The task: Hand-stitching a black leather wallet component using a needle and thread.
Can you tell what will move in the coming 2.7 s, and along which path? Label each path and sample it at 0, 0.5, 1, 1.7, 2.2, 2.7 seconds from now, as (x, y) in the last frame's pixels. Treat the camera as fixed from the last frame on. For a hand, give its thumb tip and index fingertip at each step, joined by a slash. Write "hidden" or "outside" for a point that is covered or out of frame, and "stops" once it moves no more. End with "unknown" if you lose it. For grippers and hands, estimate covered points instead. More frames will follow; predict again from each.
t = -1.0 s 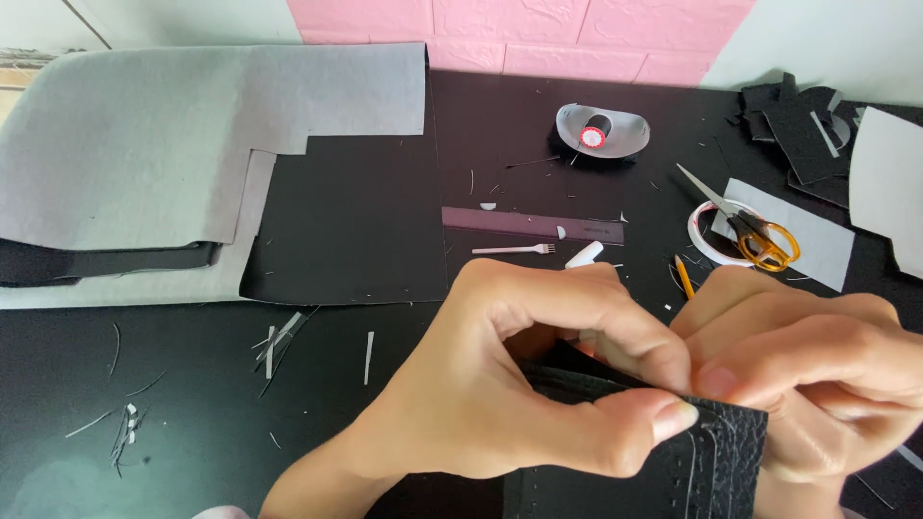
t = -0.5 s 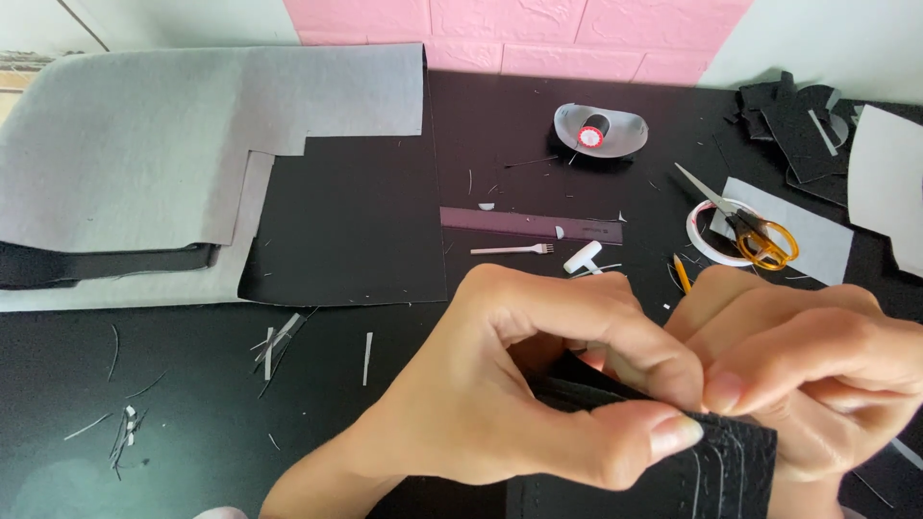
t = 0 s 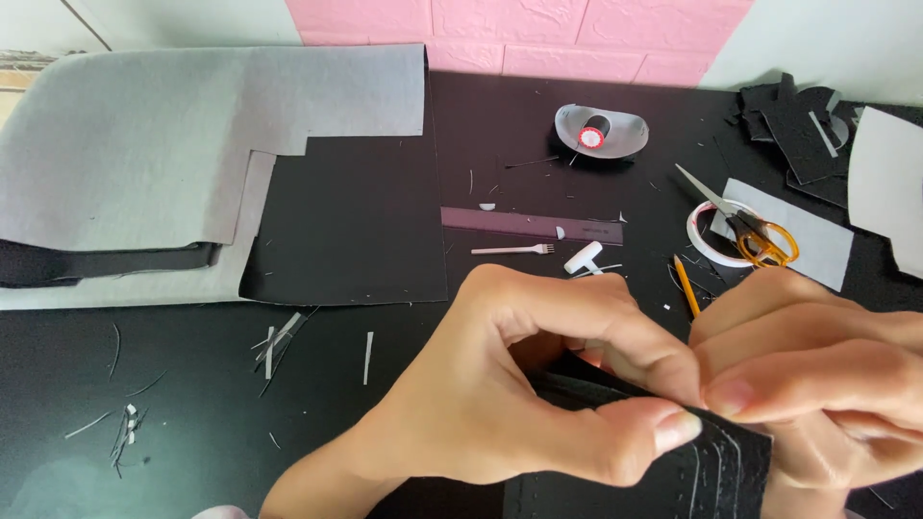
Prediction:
black leather wallet piece: (637, 484) (633, 483) (621, 450) (618, 420) (603, 338) (577, 275)
sewing needle with thread: hidden hidden hidden (674, 323) (634, 264) (593, 209)
left hand: (677, 426)/(691, 414) (678, 421)/(691, 407) (653, 373)/(657, 356) (652, 334)/(650, 329) (623, 267)/(617, 269) (584, 205)/(586, 211)
right hand: (772, 413)/(730, 400) (781, 437)/(730, 400) (714, 335)/(702, 313) (691, 283)/(672, 277) (692, 242)/(681, 225) (611, 189)/(609, 203)

